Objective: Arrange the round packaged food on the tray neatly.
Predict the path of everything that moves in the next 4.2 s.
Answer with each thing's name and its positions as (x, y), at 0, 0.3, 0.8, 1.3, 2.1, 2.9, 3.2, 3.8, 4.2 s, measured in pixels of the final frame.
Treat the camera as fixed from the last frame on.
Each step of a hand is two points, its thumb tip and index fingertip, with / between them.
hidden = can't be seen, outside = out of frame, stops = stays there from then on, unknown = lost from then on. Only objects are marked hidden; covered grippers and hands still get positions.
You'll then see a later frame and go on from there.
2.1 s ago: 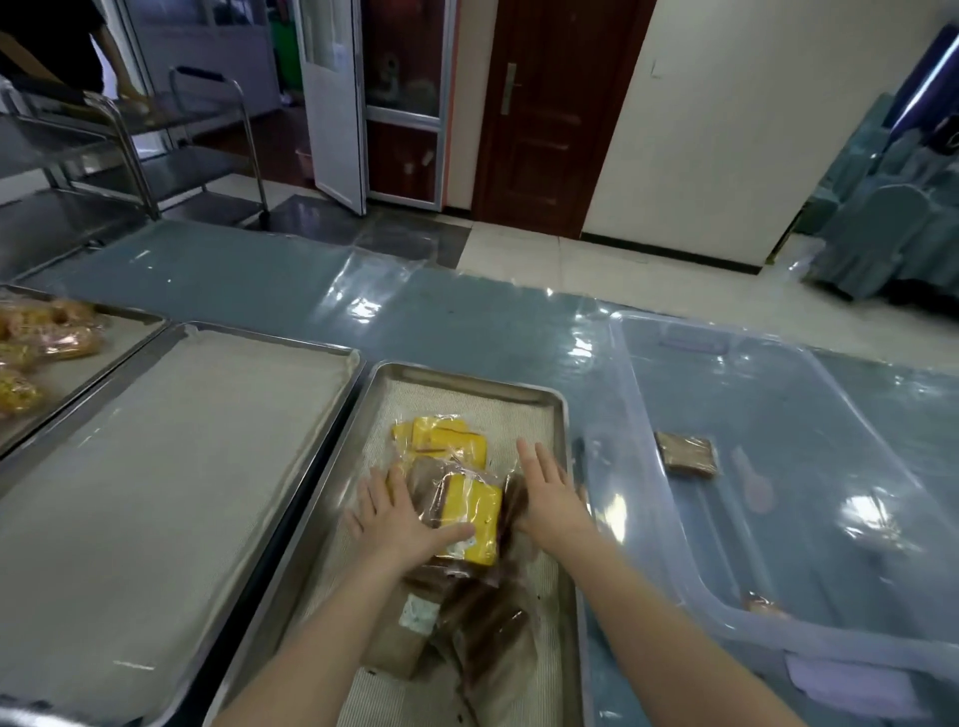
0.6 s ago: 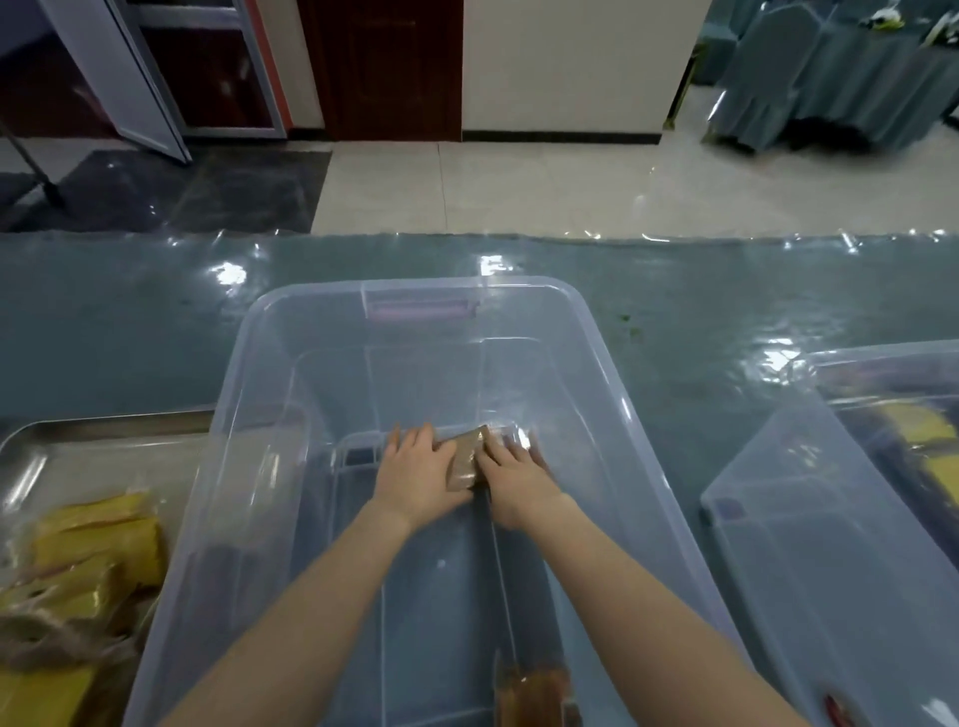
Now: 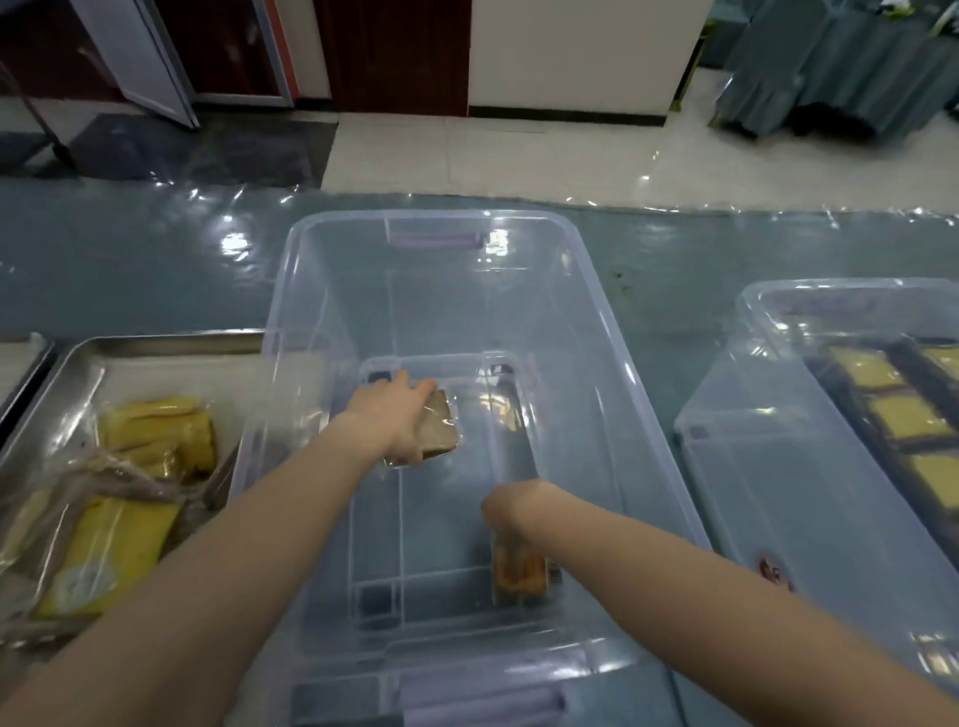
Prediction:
brown bread slice in clear wrapper: (430, 426) (430, 407) (23, 308) (64, 426) outside hidden hidden hidden hidden
round bun in yellow wrapper: (520, 567) (503, 502) (236, 313) (147, 408) outside outside outside outside hidden
left hand: (415, 460)/(430, 386) (420, 445)/(431, 359) (97, 366)/(47, 242) (107, 443)/(100, 369) outside outside outside outside outside
right hand: (512, 562)/(510, 534) (496, 511)/(488, 487) (220, 355)/(232, 295) (101, 442)/(114, 387) outside outside outside outside outside

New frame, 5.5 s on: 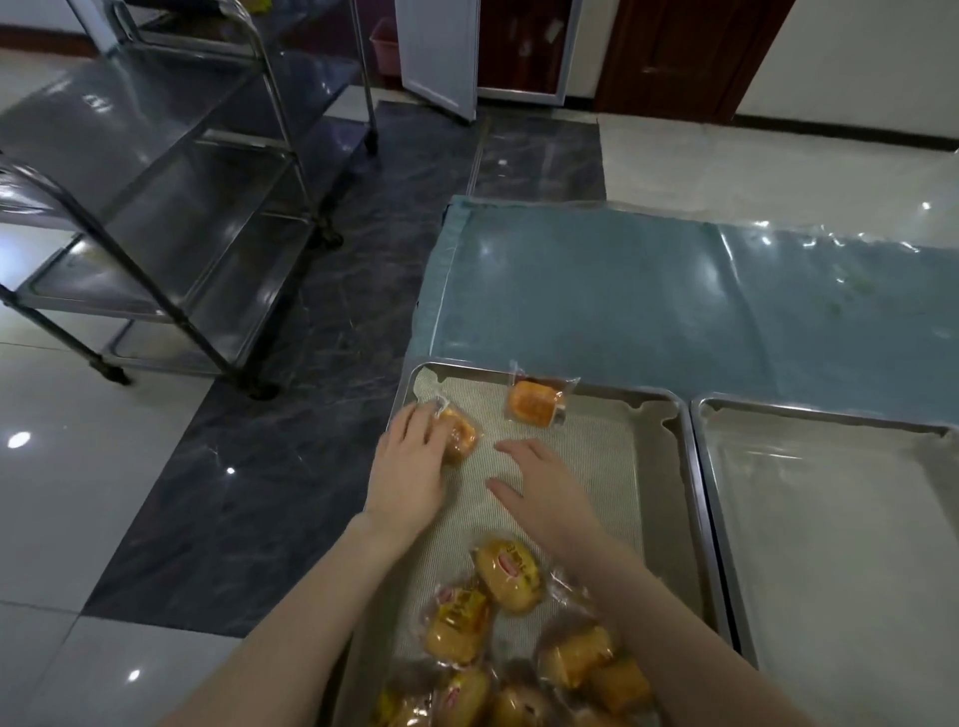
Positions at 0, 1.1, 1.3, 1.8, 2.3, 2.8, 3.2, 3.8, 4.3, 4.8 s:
round bun in yellow wrapper: (456, 433) (474, 438) (470, 437) (472, 432) (461, 415) (464, 413) (467, 409) stops
round bun in yellow wrapper: (535, 402) (535, 402) (535, 402) (535, 402) (535, 402) (535, 402) (535, 402) (537, 400) (538, 426) (532, 417)
left hand: (447, 464)/(452, 415) (472, 460)/(458, 430) (453, 438)/(447, 420) (448, 447)/(444, 432) (436, 443)/(440, 423) (439, 443)/(437, 402) (470, 466)/(459, 415) (530, 410)/(503, 357) (517, 457)/(520, 430) (518, 465)/(516, 413)
right hand: (488, 474)/(495, 435) (496, 437)/(496, 412) (506, 440)/(520, 419) (506, 436)/(517, 419) (488, 436)/(489, 404) (485, 446)/(494, 404) (482, 467)/(476, 421) (556, 416)/(572, 375) (565, 463)/(570, 439) (549, 453)/(557, 409)

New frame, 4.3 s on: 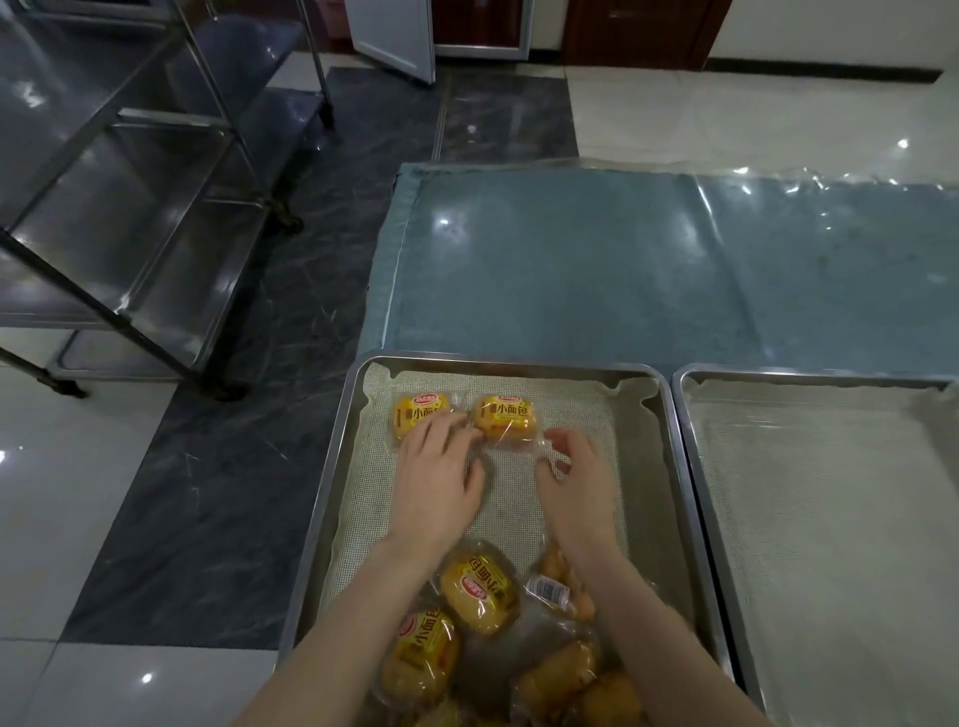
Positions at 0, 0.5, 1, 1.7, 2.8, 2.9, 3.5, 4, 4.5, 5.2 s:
round bun in yellow wrapper: (505, 418) (498, 408) (500, 413) (483, 413) (495, 412) stops
round bun in yellow wrapper: (565, 582) (565, 582) (565, 582) (565, 582) (582, 513) (564, 516) (569, 476) (587, 418) stops
round bun in yellow wrapper: (478, 589) (478, 589) (478, 589) (478, 589) (478, 589) (478, 589) (478, 589) (478, 589) (478, 589) (465, 569)
left hand: (481, 457)/(483, 426) (484, 465)/(477, 406) (452, 443)/(443, 389) (423, 427)/(434, 384) (561, 491)/(556, 469) (552, 477)/(544, 462) (545, 457)/(529, 432) (577, 454)/(576, 400) (520, 486)/(523, 463) (452, 552)/(441, 496)
right hand: (536, 458)/(540, 431) (519, 448)/(525, 398) (517, 438)/(523, 390) (504, 429)/(491, 393) (561, 521)/(578, 481) (550, 535)/(567, 475) (586, 482)/(608, 449) (607, 437)/(611, 399) (587, 483)/(576, 452) (464, 538)/(459, 497)

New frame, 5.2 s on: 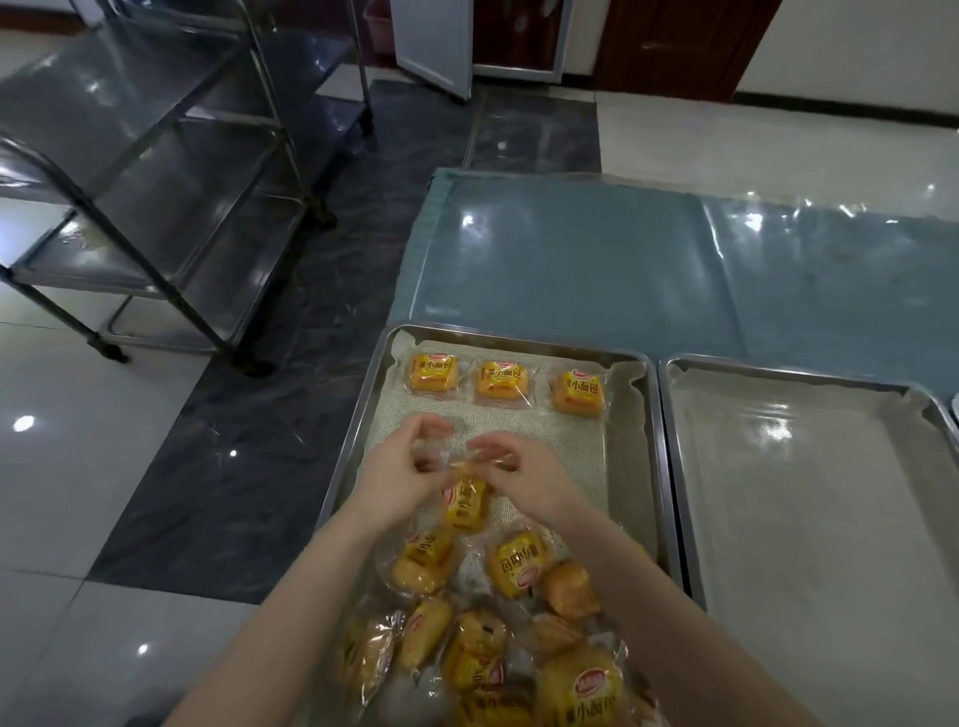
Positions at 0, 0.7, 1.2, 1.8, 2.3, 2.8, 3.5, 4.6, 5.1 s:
round bun in yellow wrapper: (466, 501) (429, 426) stops
round bun in yellow wrapper: (518, 561) (518, 561) (518, 561) (518, 486) (503, 447) (501, 430) (509, 428) stops
round bun in yellow wrapper: (571, 588) (571, 588) (571, 588) (571, 588) (571, 588) (571, 588) (571, 588) (555, 535) (572, 495)
left hand: (457, 475)/(452, 429) (409, 453)/(396, 425) (425, 468)/(415, 431) (481, 479)/(469, 454) (497, 476)/(493, 425) (485, 446)/(481, 411) (485, 463)/(488, 421) (512, 559)/(527, 541) (542, 504)/(547, 464)
right hand: (467, 463)/(466, 435) (458, 441)/(460, 424) (485, 478)/(483, 455) (536, 481)/(540, 470) (518, 461)/(541, 427) (529, 452)/(527, 436) (535, 464)/(532, 430) (559, 539)/(558, 510) (583, 510)/(600, 488)

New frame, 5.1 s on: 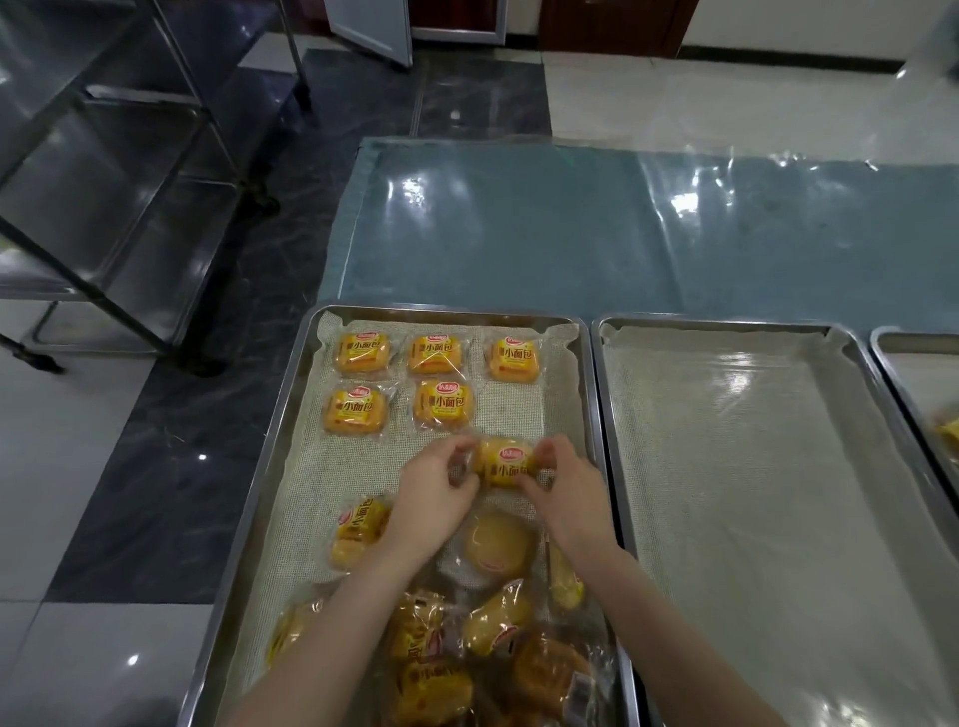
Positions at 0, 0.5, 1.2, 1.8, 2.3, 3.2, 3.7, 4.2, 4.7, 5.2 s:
round bun in yellow wrapper: (505, 463) (523, 410) stops
round bun in yellow wrapper: (360, 532) (360, 532) (368, 533) (377, 518) (359, 486) (348, 480) stops
round bun in yellow wrapper: (498, 543) (498, 543) (498, 543) (498, 543) (498, 543) (498, 543) (479, 530) (447, 492) (437, 468) (438, 474)
left hand: (474, 475)/(477, 435) (496, 438)/(505, 391) (389, 519)/(358, 483) (350, 526)/(335, 487) (336, 499)/(329, 468) (334, 501)/(329, 453) (449, 523)/(448, 485) (418, 504)/(410, 463) (407, 492)/(414, 442) (406, 490)/(409, 441)
right hand: (517, 476)/(533, 453) (533, 428)/(539, 390) (420, 485)/(412, 454) (408, 506)/(402, 483) (379, 506)/(388, 471) (414, 489)/(409, 450) (474, 534)/(464, 464) (459, 489)/(486, 504) (463, 494)/(456, 454) (476, 497)/(474, 449)

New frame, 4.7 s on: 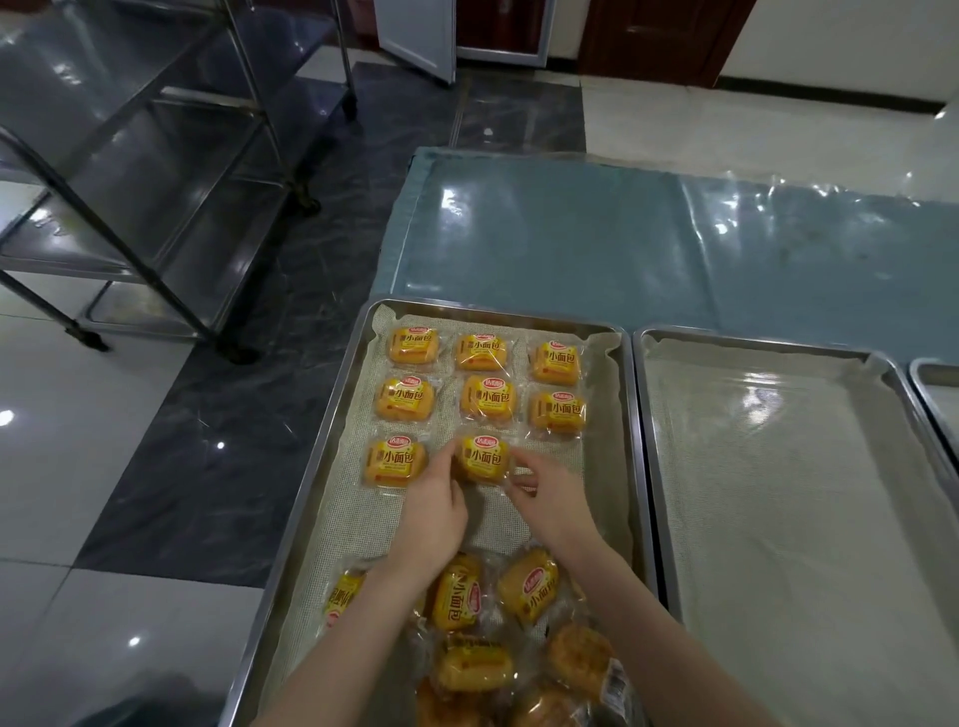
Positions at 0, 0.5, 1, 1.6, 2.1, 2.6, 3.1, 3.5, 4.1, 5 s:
round bun in yellow wrapper: (527, 583) (527, 583) (530, 582) (559, 487) (568, 472) stops
round bun in yellow wrapper: (600, 574) (600, 574) (600, 574) (600, 574) (600, 574) (609, 606) (568, 576) (569, 552) (557, 558) (556, 555)
round bun in yellow wrapper: (457, 592) (457, 592) (457, 592) (457, 592) (457, 592) (457, 592) (457, 592) (457, 592) (464, 582) (443, 569)
left hand: (456, 476)/(464, 429) (456, 473)/(461, 428) (533, 562)/(533, 516) (533, 477)/(520, 451) (550, 501)/(560, 461) (595, 568)/(577, 521) (538, 530)/(532, 495) (535, 561)/(538, 530) (463, 578)/(472, 541) (403, 570)/(401, 549)
right hand: (507, 483)/(501, 445) (521, 486)/(519, 441) (549, 550)/(538, 516) (575, 484)/(591, 467) (583, 496)/(584, 469) (612, 572)/(587, 529) (569, 573)/(574, 524) (572, 549)/(591, 535) (536, 564)/(528, 513) (451, 549)/(437, 493)

